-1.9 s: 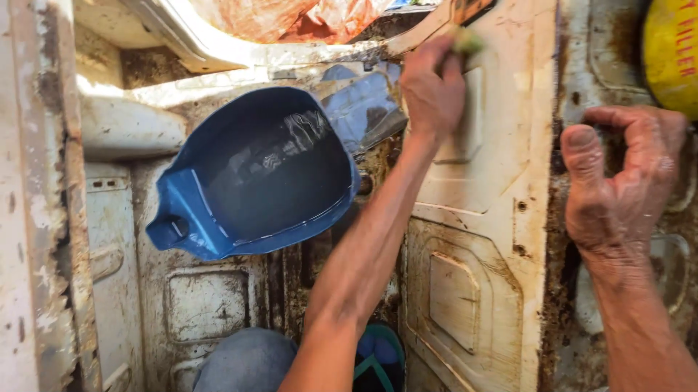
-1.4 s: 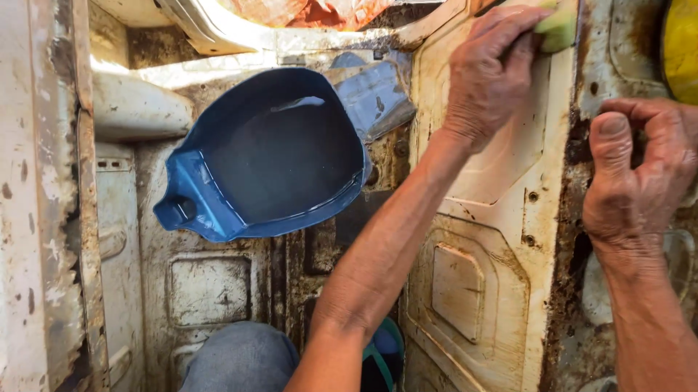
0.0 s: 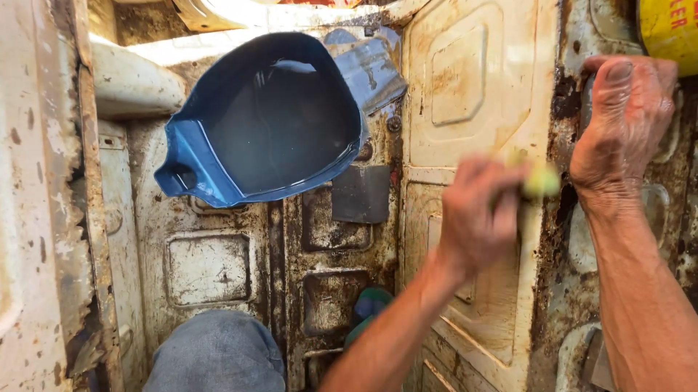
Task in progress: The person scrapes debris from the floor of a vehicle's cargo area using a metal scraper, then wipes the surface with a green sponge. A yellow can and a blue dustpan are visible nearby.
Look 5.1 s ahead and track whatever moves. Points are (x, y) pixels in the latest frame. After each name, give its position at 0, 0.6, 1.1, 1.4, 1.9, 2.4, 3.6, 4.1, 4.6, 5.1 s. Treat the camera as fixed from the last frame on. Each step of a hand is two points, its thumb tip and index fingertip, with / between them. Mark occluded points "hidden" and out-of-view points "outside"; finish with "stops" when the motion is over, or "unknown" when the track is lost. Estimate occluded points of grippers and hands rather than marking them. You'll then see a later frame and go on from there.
green sponge: (540, 181) (510, 236) (415, 139) (409, 64) (413, 76) (419, 45) (477, 43) (445, 11) outside (450, 16)
left hand: (523, 179)/(531, 167) (508, 229)/(510, 222) (415, 146)/(424, 131) (404, 68)/(405, 73) (413, 83)/(417, 70) (416, 56)/(420, 43) (463, 49)/(471, 42) (438, 12)/(436, 14) (403, 7)/outside (435, 32)/(442, 12)
right hand: (617, 73)/(588, 74) (606, 76)/(591, 80) (606, 69)/(591, 71) (606, 72)/(594, 72) (601, 73)/(600, 73) (586, 75)/(594, 74) (578, 81)/(593, 74) (567, 86)/(586, 84) (576, 85)/(587, 87) (581, 85)/(598, 82)

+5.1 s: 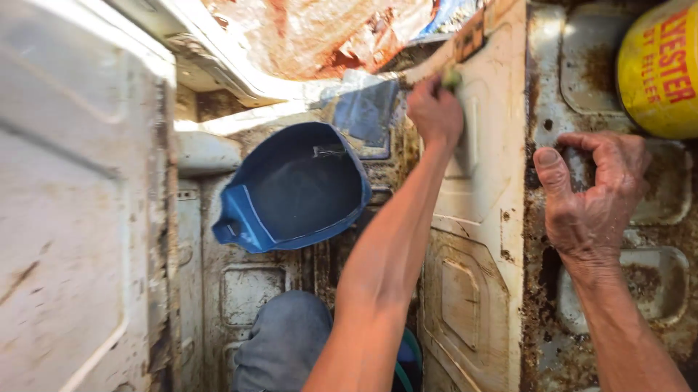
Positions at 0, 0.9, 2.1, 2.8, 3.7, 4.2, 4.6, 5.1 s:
green sponge: (450, 78) hidden (493, 10) (520, 54) (496, 54) (503, 160) (487, 209) (506, 80)
left hand: (437, 93)/(444, 76) (308, 196)/(310, 203) (478, 12)/outside (507, 60)/(515, 48) (492, 66)/(495, 57) (499, 154)/(506, 152) (492, 205)/(497, 191) (503, 69)/(499, 93)
right hand: (538, 152)/(561, 146) (540, 145)/(561, 144) (531, 151)/(555, 145) (534, 147)/(558, 142) (537, 144)/(562, 144) stops

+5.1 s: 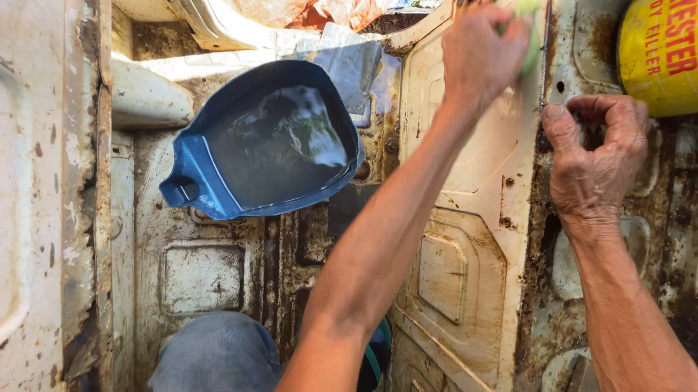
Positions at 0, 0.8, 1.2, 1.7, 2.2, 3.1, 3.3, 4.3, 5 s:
green sponge: (528, 33) (475, 77) (468, 181) (475, 187) (492, 169) (468, 147) (422, 152) hidden (412, 136)
left hand: (527, 20)/(517, 48) (469, 74)/(471, 68) (467, 174)/(477, 170) (470, 186)/(473, 181) (490, 173)/(493, 164) (464, 147)/(465, 149) (429, 148)/(431, 151) (484, 59)/(486, 74) (411, 137)/(414, 140)

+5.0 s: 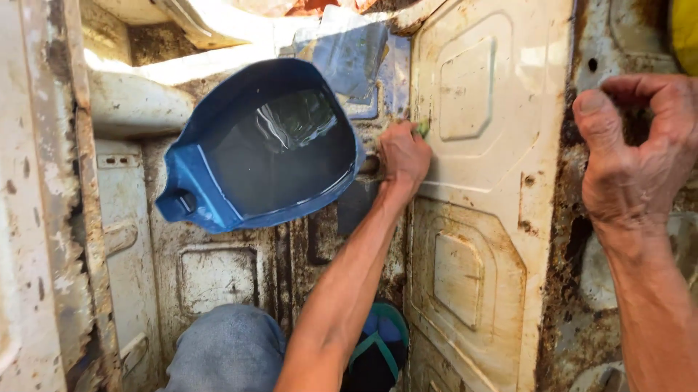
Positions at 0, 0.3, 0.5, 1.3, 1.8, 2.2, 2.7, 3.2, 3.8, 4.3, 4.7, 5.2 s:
green sponge: (421, 128) (420, 42) (435, 29) (431, 42) (449, 74) (531, 220) outside (541, 0) outside outside outside (476, 196)
left hand: (420, 130)/(424, 132) (414, 56)/(414, 42) (437, 31)/(439, 27) (431, 44)/(428, 36) (450, 78)/(449, 69) (535, 223)/(538, 208) outside (529, 7)/(535, 11) outside outside outside (469, 185)/(478, 190)
right hand: (585, 95)/(614, 92) (579, 103)/(611, 96) (578, 107)/(609, 98) (579, 106)/(609, 97) (598, 100)/(610, 98) (615, 102)/(605, 104) (618, 98)/(607, 103) (615, 98)/(602, 103) (602, 102)/(603, 103) (599, 104)/(602, 105) (601, 106)/(607, 109) (594, 97)/(611, 106)

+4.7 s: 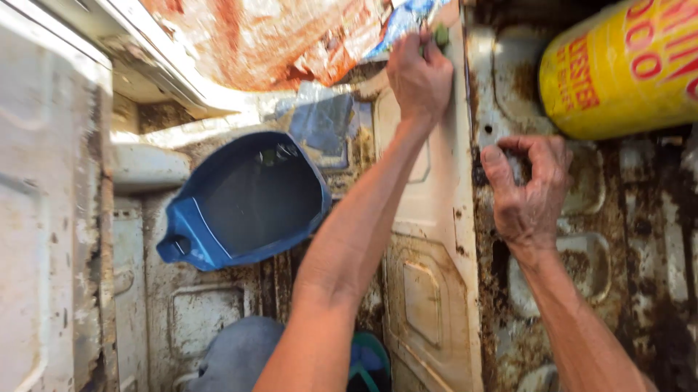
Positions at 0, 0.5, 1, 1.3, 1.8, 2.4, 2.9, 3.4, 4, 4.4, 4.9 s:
green sponge: (441, 36) (426, 225) (434, 217) (437, 201) (441, 171) (447, 128) (400, 93) (431, 176) (440, 222) (456, 258) (412, 221)
left hand: (433, 44)/(435, 42) (419, 216)/(428, 219) (428, 216)/(433, 216) (399, 207)/(399, 219) (267, 221)/(271, 224) (439, 148)/(453, 103) (399, 104)/(399, 90) (429, 178)/(435, 165) (439, 228)/(441, 223) (450, 261)/(453, 255) (409, 220)/(416, 211)
right hand: (487, 152)/(500, 153) (484, 145)/(502, 150) (494, 136)/(514, 149) (493, 141)/(507, 152) (491, 144)/(505, 154) (481, 146)/(503, 149) (481, 149)/(501, 149) (486, 148)/(507, 147) (492, 146)/(508, 151) (498, 143)/(513, 152) (492, 137)/(509, 147)

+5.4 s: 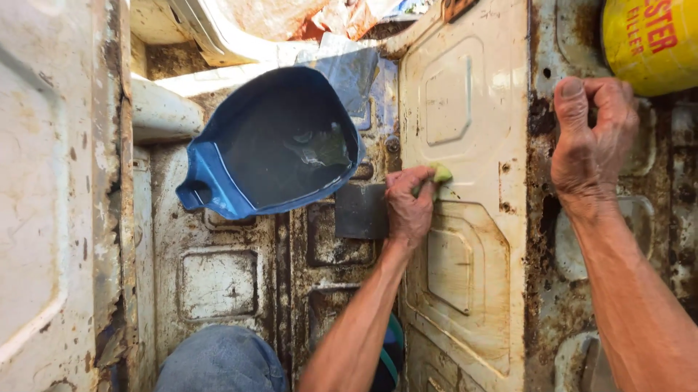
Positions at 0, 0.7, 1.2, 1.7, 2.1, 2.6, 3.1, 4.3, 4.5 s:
green sponge: (440, 174) outside (453, 143) (410, 136) (406, 124) (421, 194) (332, 159) (396, 212) (408, 166)
left hand: (439, 179)/(439, 170) outside (448, 155)/(459, 152) (408, 140)/(412, 146) (406, 126)/(409, 131) (418, 193)/(428, 191) (325, 159)/(325, 178) (389, 218)/(396, 201) (370, 223)/(389, 187)
right hand: (569, 79)/(567, 102) (599, 75)/(574, 110) (594, 83)/(557, 97) (583, 83)/(565, 110) (572, 83)/(559, 101) (572, 83)/(567, 105) (563, 83)/(568, 112) (388, 177)/(378, 184) (382, 172)/(389, 168)

